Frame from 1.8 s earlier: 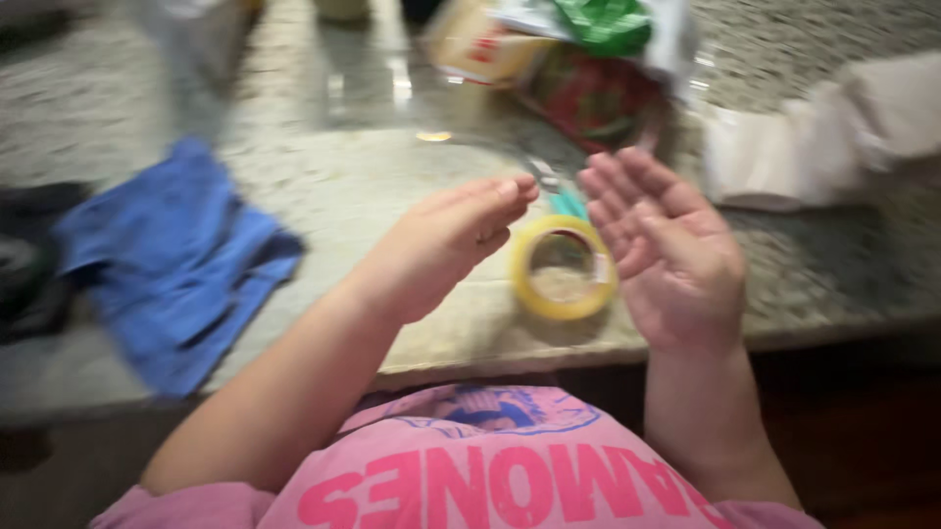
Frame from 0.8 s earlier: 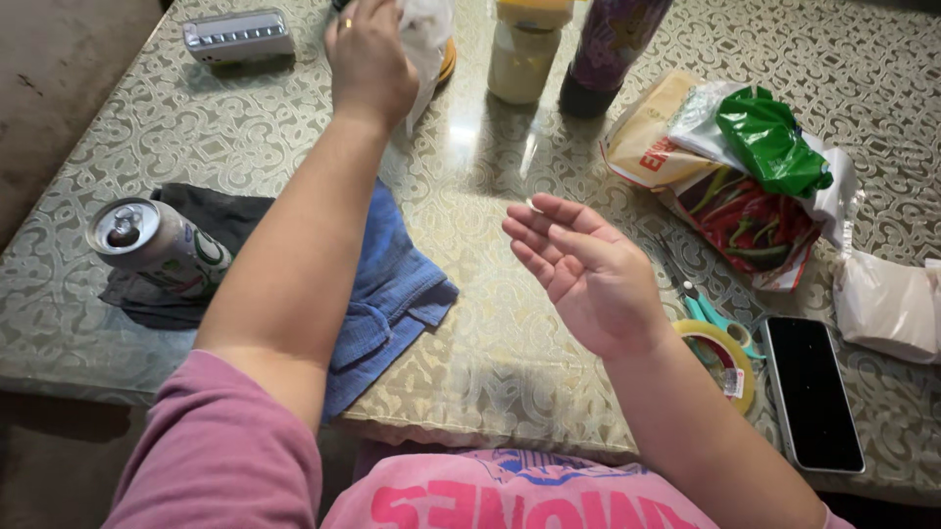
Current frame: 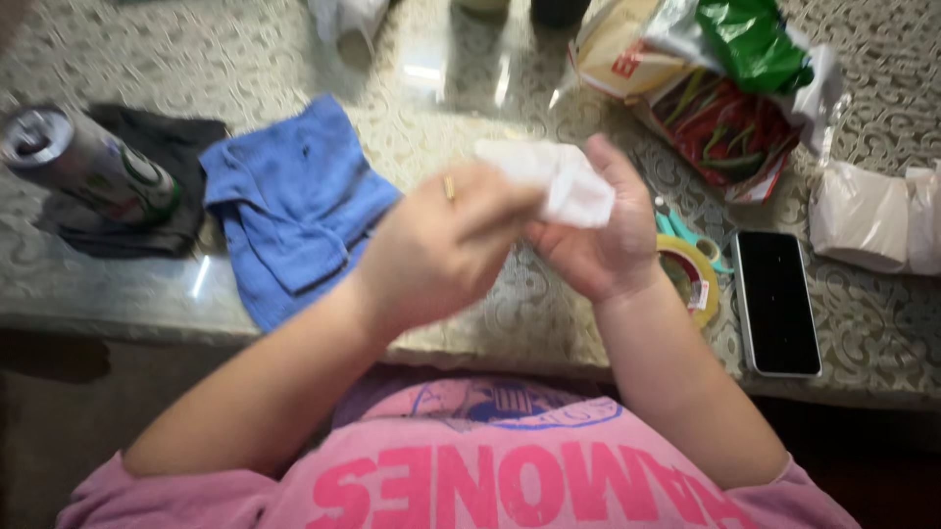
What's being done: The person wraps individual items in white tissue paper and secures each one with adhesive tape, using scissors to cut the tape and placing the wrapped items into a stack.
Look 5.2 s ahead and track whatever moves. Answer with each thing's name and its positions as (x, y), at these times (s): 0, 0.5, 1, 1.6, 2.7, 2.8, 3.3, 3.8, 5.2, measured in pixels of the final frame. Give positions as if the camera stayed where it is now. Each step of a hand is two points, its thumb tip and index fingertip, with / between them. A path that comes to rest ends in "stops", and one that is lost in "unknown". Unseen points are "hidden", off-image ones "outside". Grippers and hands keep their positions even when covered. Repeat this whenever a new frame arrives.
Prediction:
white plastic-wrapped packet: (551, 184) (511, 208) (499, 221) (501, 236) (515, 254) (515, 246) (503, 213) stops
left hand: (508, 237)/(530, 209) (499, 316)/(495, 295) (486, 296)/(467, 275) (449, 315)/(449, 313) (491, 266)/(466, 215) (491, 255)/(470, 206) (469, 259)/(465, 227) (475, 232)/(444, 217) (465, 261)/(480, 241)
right hand: (614, 134)/(532, 134) (516, 311)/(545, 223) (524, 302)/(522, 301) (537, 309)/(538, 311) (530, 274)/(550, 220) (530, 254)/(551, 205) (518, 280)/(516, 243) (525, 242)/(549, 218) (525, 245)/(531, 218)

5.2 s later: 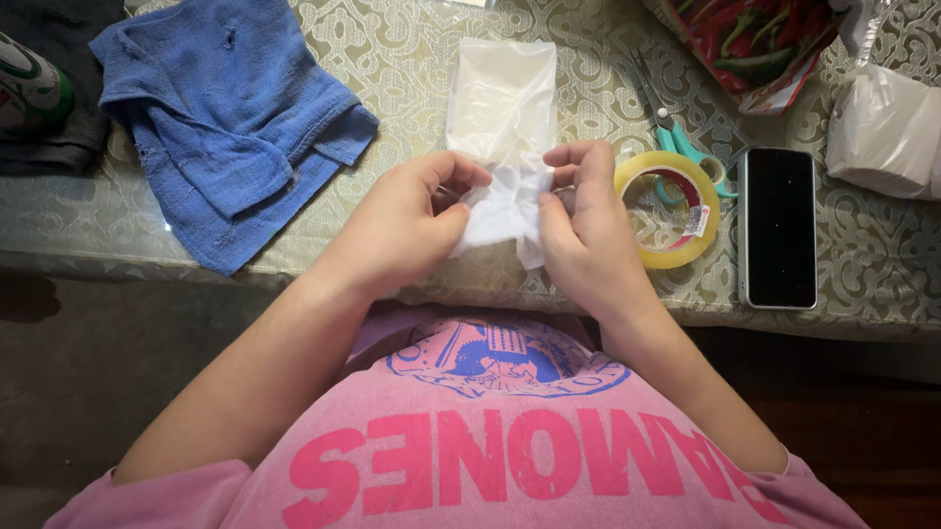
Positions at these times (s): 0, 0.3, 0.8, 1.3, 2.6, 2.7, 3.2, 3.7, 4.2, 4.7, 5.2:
white plastic-wrapped packet: (503, 135) (502, 132) (502, 128) (503, 164) (502, 133) (500, 131) (496, 131) (495, 130) (497, 126) stops
left hand: (467, 210)/(485, 184) (460, 231)/(480, 195) (455, 256)/(484, 198) (548, 134)/(567, 70) (481, 231)/(494, 214) (496, 226)/(501, 212) (499, 237)/(489, 217) (523, 293)/(505, 214) (499, 256)/(501, 224) (512, 283)/(498, 237) (494, 270)/(496, 254)
right hand: (542, 191)/(552, 155) (540, 227)/(522, 203) (526, 255)/(495, 201) (528, 256)/(498, 209) (523, 264)/(495, 219) (521, 268)/(501, 240) (516, 267)/(500, 256) (547, 261)/(543, 226) (548, 235)/(520, 198) (534, 233)/(501, 212) (492, 223)/(524, 198)

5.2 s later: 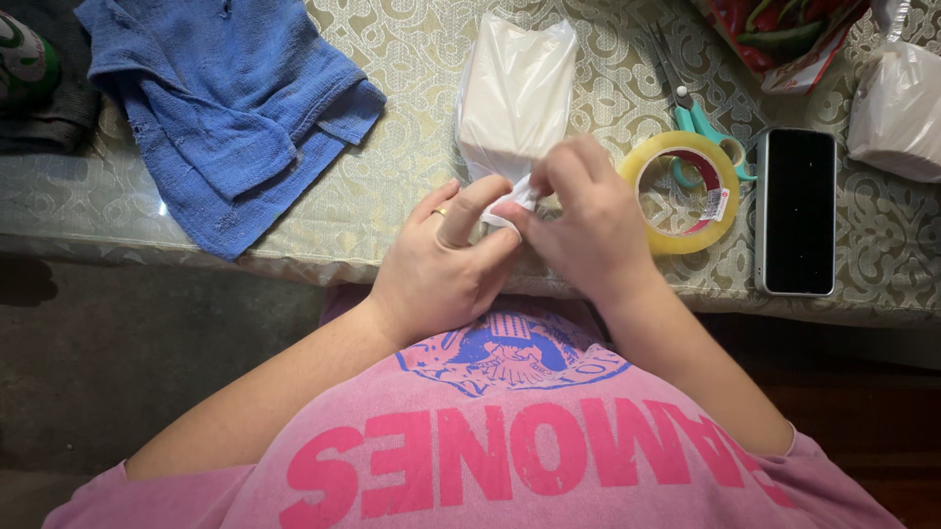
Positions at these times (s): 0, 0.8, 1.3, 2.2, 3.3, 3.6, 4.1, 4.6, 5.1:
left hand: (506, 257)/(510, 241) (503, 222)/(496, 189) (485, 198)/(482, 169) (492, 238)/(498, 203) (499, 217)/(489, 208) (498, 204)/(476, 204) (490, 211)/(490, 204) (502, 214)/(488, 195) (490, 196)/(493, 188)
right hand: (504, 208)/(538, 181) (523, 217)/(522, 195) (524, 206)/(521, 196) (521, 227)/(526, 217) (514, 216)/(519, 206) (513, 209)/(529, 208) (517, 203)/(528, 194) (522, 201)/(529, 197) (528, 203)/(521, 193)

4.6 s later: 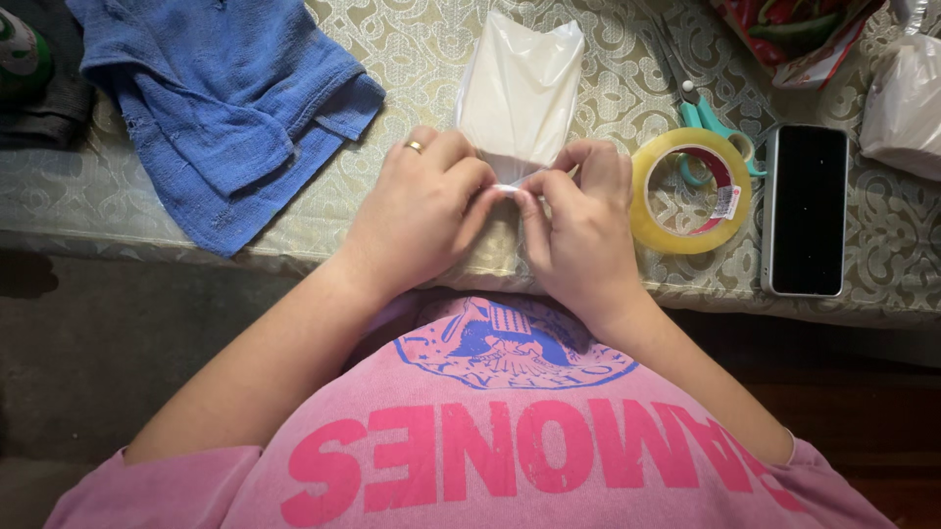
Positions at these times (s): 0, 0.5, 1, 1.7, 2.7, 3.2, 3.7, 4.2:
left hand: (501, 211)/(486, 191) (488, 192)/(491, 184) (495, 189)/(491, 168) (505, 164)/(502, 156) (496, 205)/(512, 150) (492, 206)/(496, 179) (494, 213)/(501, 197) (499, 215)/(495, 207)
right hand: (521, 197)/(529, 192) (527, 199)/(520, 189) (516, 197)/(525, 184) (529, 169)/(541, 160) (536, 161)/(539, 145) (539, 190)/(544, 186) (531, 205)/(533, 183) (524, 213)/(526, 208)

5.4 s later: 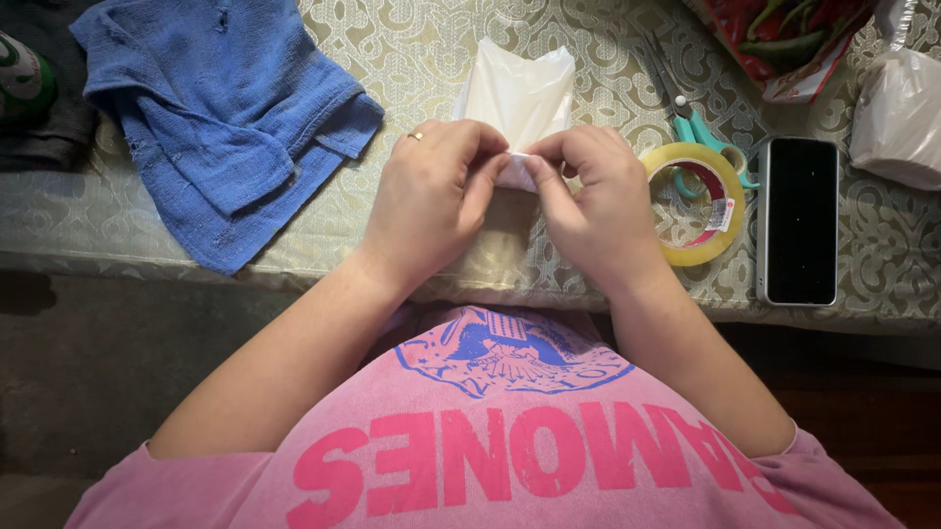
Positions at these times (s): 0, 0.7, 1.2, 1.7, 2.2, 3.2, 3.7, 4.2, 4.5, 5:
roll of clear yellowish tape: (687, 203) (687, 203) (687, 203) (696, 210) (710, 202) (668, 171) (697, 191) (693, 215) stops
teal-handled scissors: (687, 116) (687, 116) (687, 116) (687, 116) (687, 116) (687, 116) (687, 116) (687, 116) (705, 128) (716, 147)
left hand: (504, 165)/(500, 155) (516, 236)/(525, 168) (581, 276)/(532, 154) (615, 216)/(590, 105) (618, 153)/(650, 107) (616, 116)/(608, 109) (614, 121)/(653, 46) (639, 156)/(663, 40) stops
right hand: (531, 165)/(535, 162) (529, 149)/(545, 148) (687, 140)/(695, 128) (614, 257)/(652, 219) (654, 245)/(678, 221) (620, 239)/(645, 213) (650, 200)/(656, 213) (717, 160)/(745, 169) (702, 166)/(724, 183) (724, 206)/(760, 188)

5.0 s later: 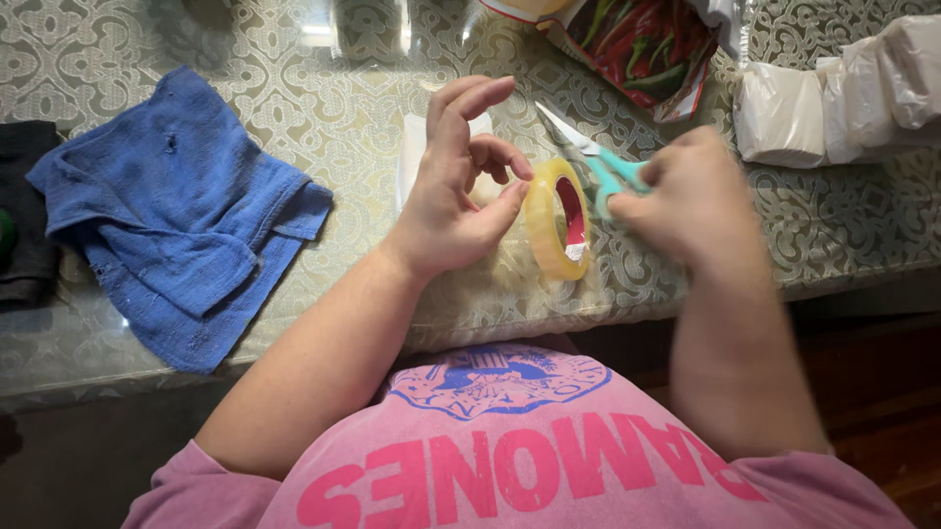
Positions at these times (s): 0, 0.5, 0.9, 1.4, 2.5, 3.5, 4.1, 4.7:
white plastic-wrapped packet: (421, 159) (421, 159) (421, 159) (421, 159) (421, 159) (421, 159) (442, 164) (415, 169)
teal-handled scissors: (600, 159) (681, 145) (690, 128) (646, 139) (576, 147) stops
left hand: (521, 185)/(502, 91) (519, 184)/(509, 93) (518, 190)/(511, 97) (517, 191)/(514, 97) (522, 201)/(520, 107) (467, 181)/(485, 84) (400, 111)/(376, 46) (461, 305)/(444, 228)
right hand: (617, 207)/(643, 185) (764, 173)/(769, 145) (780, 149)/(788, 112) (725, 148)/(733, 128) (567, 208)/(566, 153) (520, 117)/(526, 123) (469, 178)/(469, 175) (453, 179)/(457, 177)

